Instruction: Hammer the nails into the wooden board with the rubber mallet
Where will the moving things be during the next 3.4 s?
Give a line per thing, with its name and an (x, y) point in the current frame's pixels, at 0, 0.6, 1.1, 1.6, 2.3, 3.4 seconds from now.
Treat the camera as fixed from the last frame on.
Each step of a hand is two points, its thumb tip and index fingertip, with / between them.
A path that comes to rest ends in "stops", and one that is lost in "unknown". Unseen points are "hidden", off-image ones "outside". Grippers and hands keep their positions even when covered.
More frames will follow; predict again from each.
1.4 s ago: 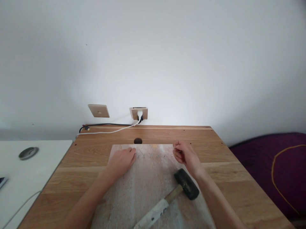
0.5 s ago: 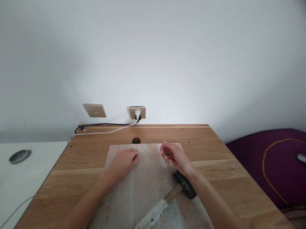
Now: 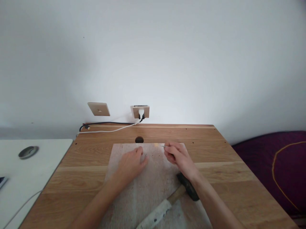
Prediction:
wooden board: (151, 184) (151, 184) (151, 184) (152, 185) (107, 183) (142, 182)
rubber mallet with white taped handle: (173, 197) (173, 197) (173, 197) (173, 197) (173, 197) (160, 191)
left hand: (146, 156)/(142, 159) (149, 158)/(154, 163) (153, 163)/(153, 171) (106, 201)/(109, 189) (56, 210)/(57, 192) (141, 215)/(140, 199)
right hand: (164, 148)/(169, 155) (148, 167)/(146, 173) (184, 179)/(177, 170) (207, 199)/(202, 182) (155, 191)/(152, 173) (195, 200)/(190, 188)

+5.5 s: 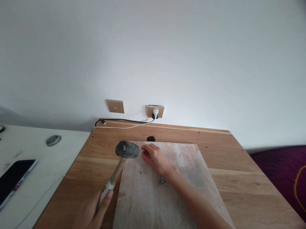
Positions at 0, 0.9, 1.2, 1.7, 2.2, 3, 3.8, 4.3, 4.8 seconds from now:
rubber mallet with white taped handle: hidden (122, 172) (122, 172) (131, 168) (130, 168) (126, 173) (133, 169) (138, 167) (132, 171)
small metal nail: (142, 173) (152, 151) (149, 152) (149, 153) hidden hidden hidden hidden hidden
small metal nail: hidden hidden hidden hidden (167, 172) (155, 152) (154, 155) hidden hidden
small metal nail: hidden hidden hidden hidden hidden hidden hidden (168, 167) (159, 153)
right hand: (145, 154)/(140, 152) (156, 154)/(152, 154) (152, 154)/(149, 155) (153, 157)/(151, 146) (172, 176)/(165, 174) (161, 154)/(154, 153) (154, 156)/(153, 151) (172, 170)/(170, 173) (161, 153)/(159, 157)

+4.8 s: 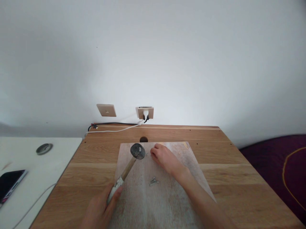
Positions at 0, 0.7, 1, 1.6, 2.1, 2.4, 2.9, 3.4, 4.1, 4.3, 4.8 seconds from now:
rubber mallet with white taped handle: (125, 173) (136, 167) (137, 167) (128, 170) (127, 171) (126, 171) (126, 172) (130, 170) (144, 167) (142, 168) (138, 167)
small metal nail: hidden hidden hidden (152, 177) (158, 163) (163, 155) (159, 152) (158, 153) hidden hidden hidden
small metal nail: hidden hidden hidden hidden hidden (158, 174) (158, 174) (158, 174) (157, 174) (160, 174) (167, 151)
left hand: (119, 188)/(122, 190) (130, 180)/(130, 188) (129, 181)/(129, 185) (123, 184)/(124, 187) (121, 186)/(124, 187) (120, 186)/(124, 188) (120, 187)/(122, 189) (124, 184)/(125, 188) (138, 178)/(137, 184) (137, 181)/(135, 188) (133, 180)/(132, 188)
right hand: (154, 153)/(152, 158) (161, 156)/(158, 146) (165, 165)/(161, 165) (157, 178)/(153, 182) (161, 165)/(157, 167) (166, 155)/(163, 157) (161, 154)/(160, 157) (160, 153)/(155, 151) (160, 180)/(158, 180) (162, 180)/(163, 181) (170, 153)/(166, 153)

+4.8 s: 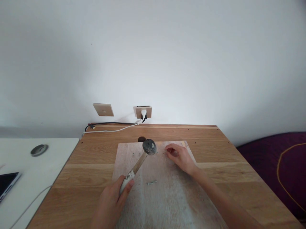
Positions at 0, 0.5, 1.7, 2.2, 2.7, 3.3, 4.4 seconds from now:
rubber mallet with white taped handle: (136, 167) (142, 166) (143, 168) (154, 164) (156, 163) (152, 161) (167, 162)
small metal nail: (153, 182) (153, 182) (169, 151) (172, 154) (184, 154) (214, 154) (214, 154)
small metal nail: (149, 184) (149, 184) (149, 184) (149, 184) (152, 182) (182, 152) hidden
left hand: (130, 181)/(130, 188) (137, 179)/(136, 187) (135, 182)/(134, 189) (146, 175)/(144, 183) (150, 173)/(147, 179) (146, 173)/(144, 182) (161, 172)/(158, 178)
right hand: (168, 152)/(164, 152) (165, 154)/(162, 153) (174, 153)/(169, 152) (172, 153)/(170, 152) (160, 186)/(154, 184) (184, 154)/(180, 154) (193, 162)/(193, 153)

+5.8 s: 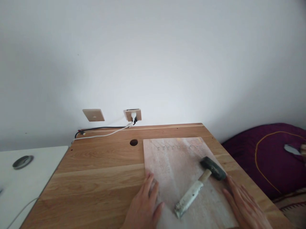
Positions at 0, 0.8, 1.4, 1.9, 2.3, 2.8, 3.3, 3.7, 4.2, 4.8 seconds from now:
wooden board: (184, 178) (170, 177) (143, 179) stops
left hand: (157, 203)/(159, 185) (136, 208)/(141, 188) (121, 159)/(124, 156) (114, 146)/(118, 150) (129, 153)/(125, 157) (129, 154)/(125, 158) (123, 143)/(124, 151) (137, 153)/(134, 154) unknown
right hand: (228, 197)/(227, 177) (220, 203)/(212, 187) (159, 148)/(159, 148) (164, 136)/(165, 144) (155, 144)/(158, 148) (146, 151)/(151, 153) (145, 143)/(149, 151) (151, 139)/(152, 147) (130, 160)/(125, 161) (180, 173)/(177, 165)

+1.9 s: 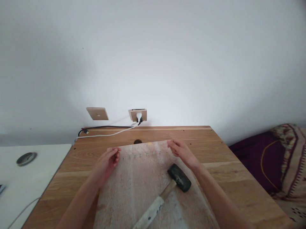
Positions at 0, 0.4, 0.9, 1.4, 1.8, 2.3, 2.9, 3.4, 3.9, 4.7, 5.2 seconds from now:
wooden board: (147, 183) (147, 183) (147, 183) (147, 183) (147, 183) (147, 183) (147, 183) (147, 187) (108, 188) (145, 190) (154, 189)
rubber mallet with white taped handle: (165, 193) (165, 193) (165, 193) (165, 193) (165, 193) (165, 193) (165, 193) (165, 193) (165, 193) (165, 193) (174, 206)
left hand: (117, 148)/(121, 152) (133, 156)/(128, 159) (133, 156)/(129, 160) (127, 144)/(128, 153) (141, 156)/(137, 157) unknown
right hand: (171, 140)/(171, 148) (160, 147)/(163, 151) (150, 154)/(156, 157) (149, 145)/(153, 154) (156, 142)/(157, 150) (136, 166)/(130, 166) (188, 181)/(184, 171) (193, 197)/(191, 186) (156, 200)/(151, 188) (202, 212)/(196, 199) (200, 172)/(196, 170)

